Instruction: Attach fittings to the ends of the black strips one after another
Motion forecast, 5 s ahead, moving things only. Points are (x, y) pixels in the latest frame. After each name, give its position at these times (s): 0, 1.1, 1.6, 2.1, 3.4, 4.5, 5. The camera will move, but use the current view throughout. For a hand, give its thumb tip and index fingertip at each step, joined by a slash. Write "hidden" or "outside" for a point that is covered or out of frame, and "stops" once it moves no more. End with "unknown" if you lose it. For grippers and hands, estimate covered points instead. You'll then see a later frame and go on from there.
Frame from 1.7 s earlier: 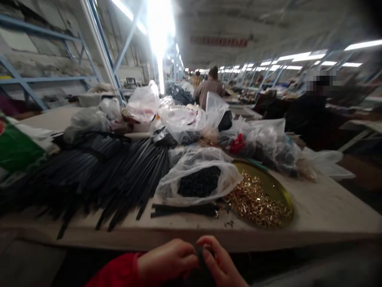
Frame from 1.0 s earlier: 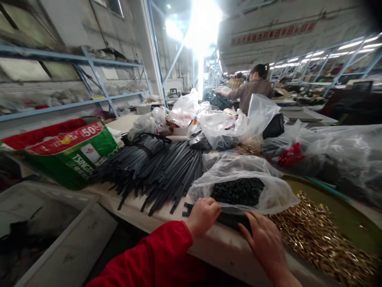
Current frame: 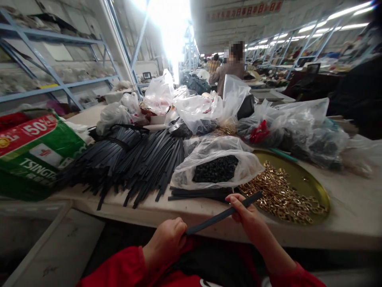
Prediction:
black strip: (209, 222) (190, 202) (189, 206) (191, 201) (212, 215) (201, 214) (196, 214)
small black loop: hidden hidden (225, 169) (219, 178) (217, 213) hidden hidden
left hand: (180, 234)/(183, 236) (199, 194)/(203, 192) (197, 203)/(203, 201) (197, 199)/(203, 200) (216, 215)/(216, 202) (222, 205)/(216, 210) (217, 202)/(213, 210)
right hand: (232, 196)/(226, 199) (222, 169)/(221, 166) (226, 171)/(225, 169) (220, 177)/(219, 174) (222, 213)/(220, 211) (221, 209)/(220, 213) (216, 207)/(216, 205)

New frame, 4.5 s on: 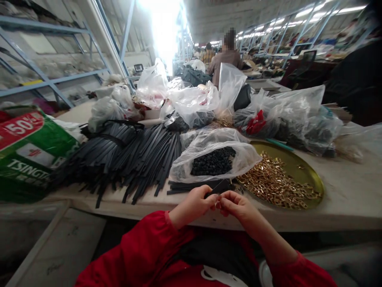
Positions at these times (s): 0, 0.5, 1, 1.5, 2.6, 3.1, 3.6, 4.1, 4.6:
black strip: (200, 206) (195, 206) (195, 200) (195, 210) hidden hidden (219, 205) (202, 220) (202, 221)
gold buckle: (218, 205) (213, 199) (212, 193) (216, 197) hidden hidden (226, 204) (212, 211) (212, 213)
left hand: (220, 196)/(215, 201) (215, 193)/(211, 201) (208, 190)/(208, 198) (203, 208)/(205, 217) unknown
right hand: (219, 199)/(218, 204) (215, 198)/(214, 196) (217, 190)/(218, 194) (217, 196)/(218, 194) unknown

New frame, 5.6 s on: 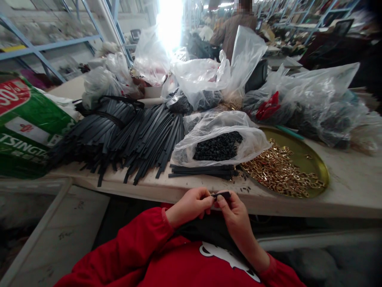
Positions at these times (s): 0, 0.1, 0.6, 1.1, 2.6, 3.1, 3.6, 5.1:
black strip: (203, 203) (203, 203) (204, 194) (201, 174) hidden hidden (228, 189) (203, 209)
gold buckle: (214, 196) (214, 196) (213, 189) (216, 169) hidden hidden hidden hidden
small black loop: hidden hidden hidden (226, 153) hidden hidden (246, 192) (212, 208)
left hand: (214, 199)/(210, 204) (214, 199)/(210, 204) (212, 192)/(209, 198) (210, 172)/(214, 174) unknown
right hand: (218, 197)/(218, 199) (217, 197)/(219, 199) (215, 193)/(218, 194) (222, 154)/(222, 159) (253, 174)/(243, 177) unknown

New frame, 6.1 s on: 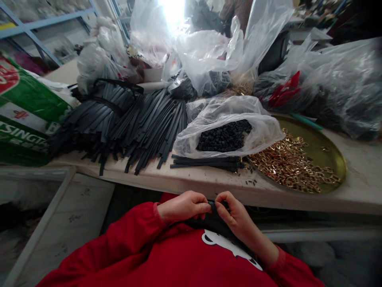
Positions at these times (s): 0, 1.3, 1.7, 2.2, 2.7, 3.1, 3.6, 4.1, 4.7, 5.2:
black strip: (209, 204) (212, 196) (211, 199) (211, 206) (212, 201) (198, 165) (201, 168) stops
black strip: hidden hidden hidden hidden hidden hidden hidden (121, 109) (182, 185) (184, 189)
small black loop: (214, 205) (219, 194) (218, 198) (217, 207) (217, 201) hidden hidden hidden hidden hidden
left hand: (211, 208)/(206, 216) (218, 198)/(212, 206) (219, 205)/(212, 209) (218, 213)/(211, 219) (220, 206)/(212, 214) (213, 167)/(210, 165) (163, 132)/(163, 133) (129, 101)/(124, 98) (198, 165)/(207, 158) (202, 168)/(211, 161)
right hand: (218, 204)/(217, 206) (226, 191)/(224, 193) (225, 196)/(222, 196) (225, 208)/(219, 203) (226, 202)/(219, 196) (234, 165)/(234, 161) (225, 166)/(230, 158) (242, 165)/(243, 158) (219, 140)/(221, 140) (224, 137)/(228, 135)

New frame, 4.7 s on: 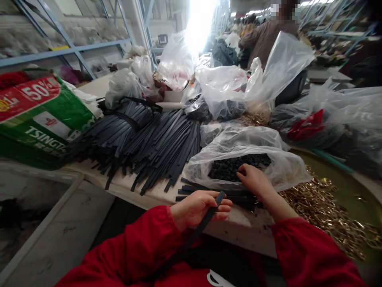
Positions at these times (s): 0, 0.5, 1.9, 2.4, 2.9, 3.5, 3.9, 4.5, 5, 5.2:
black strip: (198, 231) (201, 240) (207, 250) (202, 245) (199, 271) (166, 273) (155, 286) (207, 264) (215, 248) (214, 245)
small black loop: (238, 171) (247, 171) (231, 218) (237, 225) (235, 239) (227, 270) outside (228, 257) (244, 233) (243, 229)
left hand: (219, 209)/(228, 200) (225, 216)/(234, 207) (220, 227)/(235, 230) (224, 234)/(224, 241) (229, 257)/(237, 258) outside outside (235, 247)/(228, 249) (231, 243)/(234, 248) (228, 239)/(233, 244)
right hand: (238, 173)/(240, 173) (246, 175)/(251, 173) (231, 220)/(232, 217) (240, 225)/(239, 218) (236, 240)/(235, 233) (228, 267)/(226, 258) (220, 285)/outside (228, 259)/(225, 258) (244, 230)/(244, 235) (246, 226)/(244, 227)

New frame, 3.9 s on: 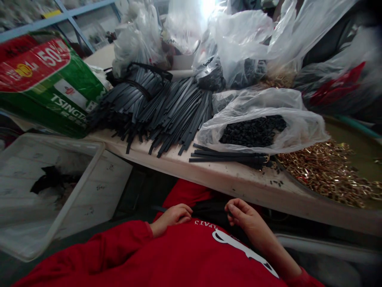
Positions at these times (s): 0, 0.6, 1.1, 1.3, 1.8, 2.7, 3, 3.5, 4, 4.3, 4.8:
black strip: (176, 210) (219, 193) (225, 184) (225, 181) (222, 176) (236, 189) (245, 188) (250, 174) (238, 166) (242, 172) (247, 184)
small black loop: (229, 213) (237, 190) (251, 175) (251, 173) (250, 172) (252, 188) (259, 186) (256, 171) hidden hidden hidden
left hand: (191, 218)/(190, 221) (244, 181)/(236, 185) (240, 177)/(243, 183) (238, 176)/(242, 181) (242, 168)/(241, 175) (251, 189)/(246, 198) (260, 189)/(255, 199) (258, 174)/(259, 167) (250, 166)/(248, 170) (253, 174)/(256, 180) (267, 185)/(262, 192)
right hand: (229, 206)/(229, 210) (237, 189)/(233, 192) (252, 171)/(252, 177) (254, 169)/(252, 173) (253, 168)/(247, 170) (256, 187)/(248, 183) (266, 188)/(257, 183) (262, 173)/(256, 172) (315, 170)/(315, 170) (319, 165)/(318, 166) (315, 175)/(316, 173)

